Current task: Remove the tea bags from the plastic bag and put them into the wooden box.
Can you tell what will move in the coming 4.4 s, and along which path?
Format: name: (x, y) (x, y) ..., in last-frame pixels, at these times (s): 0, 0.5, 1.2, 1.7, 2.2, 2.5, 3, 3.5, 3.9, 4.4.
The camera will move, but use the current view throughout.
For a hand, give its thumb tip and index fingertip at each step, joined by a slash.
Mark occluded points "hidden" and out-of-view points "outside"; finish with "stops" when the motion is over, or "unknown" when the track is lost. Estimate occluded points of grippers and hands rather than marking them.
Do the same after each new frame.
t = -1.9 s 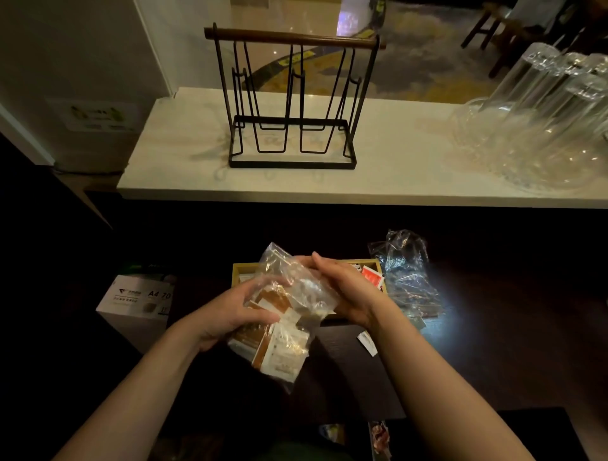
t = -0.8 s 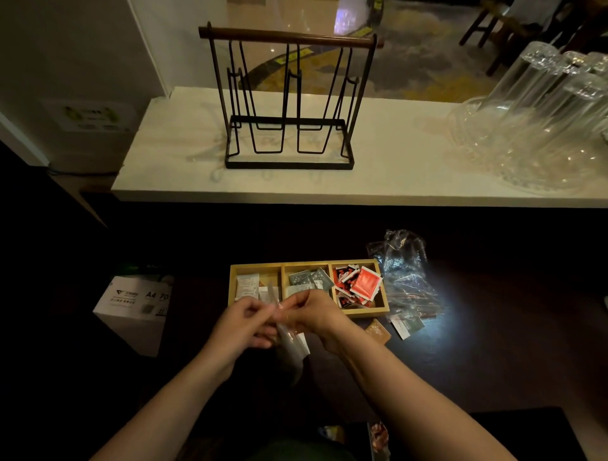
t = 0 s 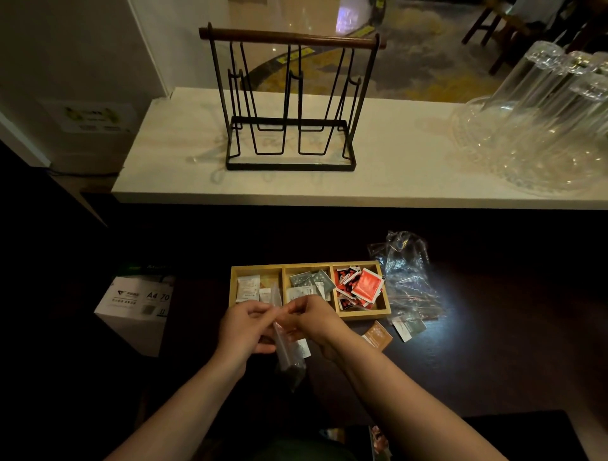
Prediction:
clear zip plastic bag: (288, 342) (288, 346) (284, 342) (280, 342) (283, 340) (279, 351) (275, 335) (255, 291) (226, 282) (222, 278)
bunch of brown and white tea bags: (291, 367) (291, 368) (288, 361) (286, 355) (280, 354) (281, 356) (282, 334) (229, 290) (250, 287) (247, 289)
left hand: (277, 309)/(277, 311) (274, 308)/(280, 311) (269, 305)/(277, 316) (259, 305)/(272, 321) (263, 302)/(254, 320) (269, 306)/(269, 323) (238, 310)/(252, 321) (197, 284)/(215, 294) (174, 261)/(188, 253) (177, 252)/(186, 238)
right hand: (279, 319)/(277, 319) (274, 322)/(281, 312) (276, 309)/(276, 310) (276, 316)/(270, 318) (314, 290)/(314, 285) (260, 330)/(263, 294) (248, 280)/(253, 280) (286, 257)/(281, 246) (278, 269)/(277, 264) (274, 277)/(272, 273)

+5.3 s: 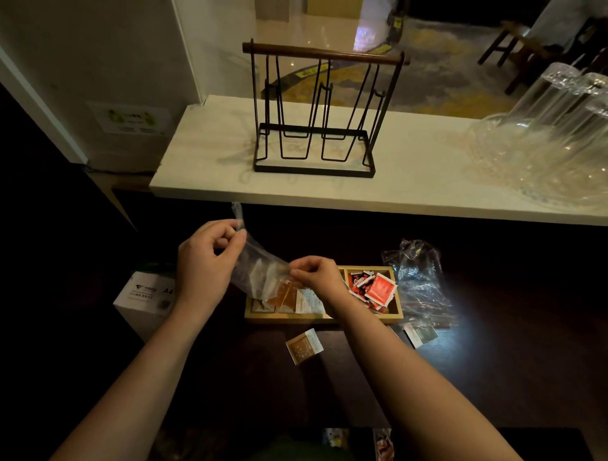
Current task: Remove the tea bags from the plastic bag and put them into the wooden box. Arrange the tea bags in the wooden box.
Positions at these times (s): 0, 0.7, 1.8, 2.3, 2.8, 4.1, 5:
clear zip plastic bag: (258, 264) (262, 261) (354, 251) (441, 278) (449, 289) stops
brown tea bag with white back: (310, 301) (310, 301) (310, 301) (310, 301) (310, 301) (318, 286) hidden
left hand: (240, 230)/(237, 247) (246, 234)/(243, 251) (261, 265)/(264, 263) (247, 281)/(235, 265) (270, 285)/(261, 265) (269, 285)/(270, 277) (278, 297)/(288, 267)
right hand: (296, 273)/(291, 268) (297, 276)/(291, 269) (398, 277)/(399, 271) (446, 314)/(453, 316) (385, 278)/(393, 278) (319, 284)/(316, 278) (312, 276)/(306, 280)

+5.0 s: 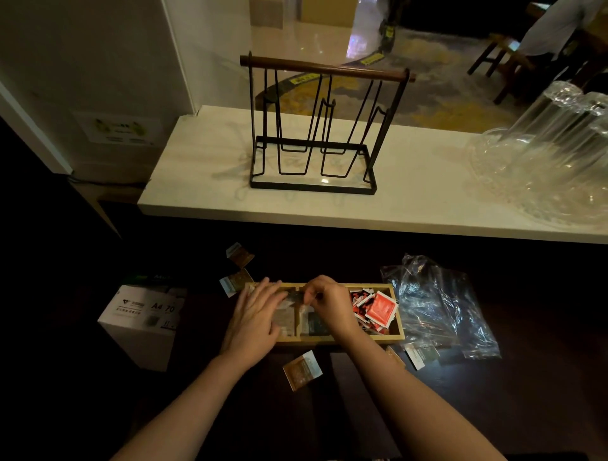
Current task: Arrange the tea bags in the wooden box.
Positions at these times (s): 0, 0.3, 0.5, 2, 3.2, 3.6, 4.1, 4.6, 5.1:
bunch of brown and white tea bags: (276, 316) (265, 308) (266, 307) (270, 303) (270, 303) (270, 303) (274, 306) (267, 303) (272, 309)
brown tea bag with white strip: (302, 371) (302, 371) (302, 371) (297, 373) (382, 361) (376, 364) (317, 332) (282, 307) hidden
brown tea bag with white strip: (391, 358) (391, 358) (391, 358) (391, 358) (380, 365) (376, 368) (323, 331) (284, 308) hidden
brown tea bag with white strip: (239, 255) (239, 255) (239, 255) (233, 268) (284, 308) (288, 312) (282, 316) hidden hidden
brown tea bag with white strip: (236, 282) (236, 282) (236, 282) (240, 282) (280, 310) (284, 314) (280, 321) hidden hidden
left hand: (276, 320)/(286, 287) (295, 350)/(310, 329) (296, 340)/(304, 335) (249, 288)/(248, 261) (290, 317)/(279, 291) (279, 327)/(280, 301) (268, 316)/(273, 301) (279, 338)/(280, 307) (290, 325)/(289, 304)
right hand: (311, 296)/(305, 302) (342, 303)/(335, 310) (337, 296)/(331, 302) (304, 366)/(292, 355) (372, 354)/(384, 355) (367, 358)/(375, 355) (311, 324)/(320, 308) (289, 306)/(286, 292) (385, 325)/(382, 323)

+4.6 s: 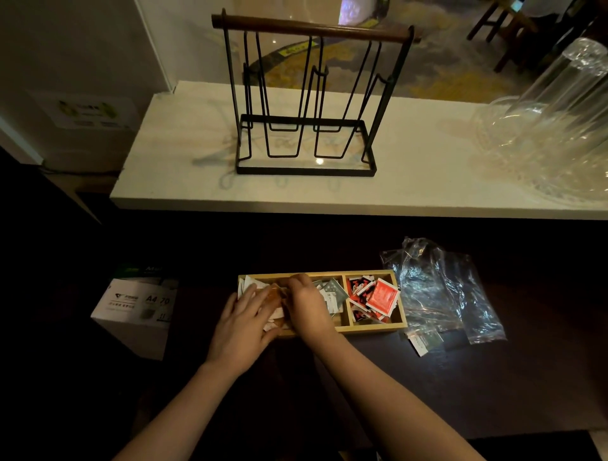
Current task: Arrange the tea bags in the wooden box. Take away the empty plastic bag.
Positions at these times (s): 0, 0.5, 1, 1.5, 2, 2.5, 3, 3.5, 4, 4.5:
clear zip plastic bag: (464, 298) (464, 298) (464, 298) (464, 298) (464, 298) (464, 298) (464, 298) (455, 294) (455, 289) (413, 283)
gray-green tea bag: (425, 340) (425, 340) (427, 334) (423, 341) (331, 293) (329, 301) hidden hidden hidden hidden
left hand: (277, 332)/(276, 299) (287, 318)/(285, 296) (292, 323)/(286, 291) (290, 343)/(288, 297) (284, 322)/(273, 320) (289, 321)/(277, 297) (358, 318)/(368, 288) (417, 319)/(431, 296) (415, 334)/(422, 310) (421, 354)/(425, 320)
right hand: (285, 299)/(282, 284) (386, 314)/(383, 312) (422, 341)/(423, 327) (424, 352)/(428, 335) (328, 316)/(325, 293) (339, 330)/(330, 316) (419, 302)/(416, 291) (472, 313)/(503, 317) (470, 316)/(478, 310) (436, 287)/(439, 290)

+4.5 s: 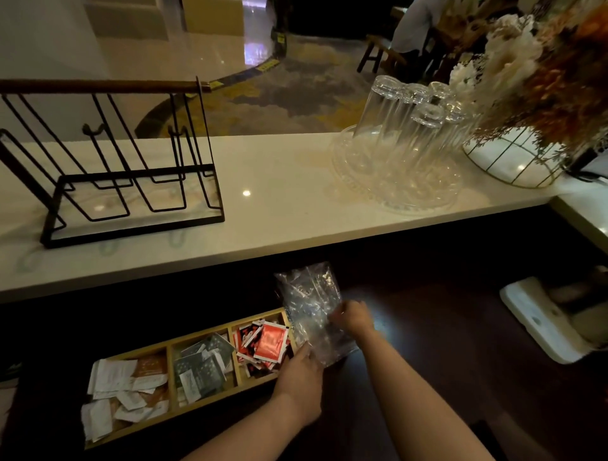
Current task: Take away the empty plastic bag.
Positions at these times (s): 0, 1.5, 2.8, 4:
clear zip plastic bag: (315, 312) (241, 377) (233, 399) (387, 438)
crumpled clear plastic bags: (310, 312) (250, 364) (236, 395) (392, 439)
left hand: (321, 394)/(323, 353) (224, 385)/(237, 344) (205, 433)/(216, 391) (349, 434)/(363, 412)
right hand: (331, 314)/(336, 315) (266, 328)/(265, 316) (256, 370)/(244, 368) outside

